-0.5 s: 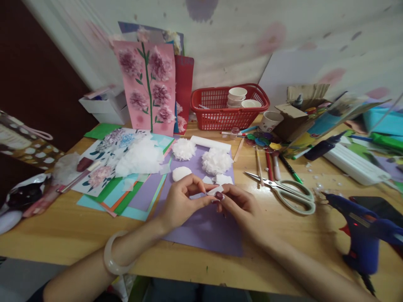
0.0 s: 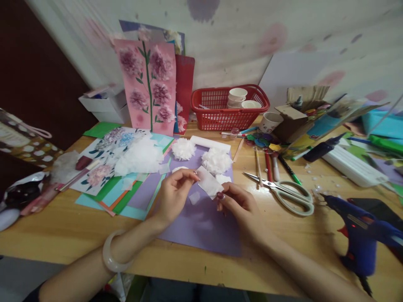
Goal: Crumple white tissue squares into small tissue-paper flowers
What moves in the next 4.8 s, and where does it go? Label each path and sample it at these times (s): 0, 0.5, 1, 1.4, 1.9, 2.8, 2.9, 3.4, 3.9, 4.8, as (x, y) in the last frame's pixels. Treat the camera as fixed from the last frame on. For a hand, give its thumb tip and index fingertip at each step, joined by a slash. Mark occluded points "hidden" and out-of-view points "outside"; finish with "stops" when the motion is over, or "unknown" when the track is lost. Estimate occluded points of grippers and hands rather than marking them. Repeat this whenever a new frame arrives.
left hand: (195, 177)/(197, 180) (193, 175)/(199, 169) (209, 194)/(218, 189) (193, 172)/(190, 166) (206, 194)/(218, 187) (207, 193)/(219, 188) (207, 190)/(220, 189) (209, 192)/(221, 187) (209, 190)/(219, 187) (211, 193)/(217, 188)
right hand: (217, 194)/(218, 202) (218, 195)/(220, 202) (217, 195)/(217, 198) (219, 196)/(220, 197) (217, 194)/(215, 196) (217, 195)/(216, 195) (216, 195)/(216, 195) (220, 190)/(217, 197) (215, 195)/(212, 194) (217, 193)/(214, 199)

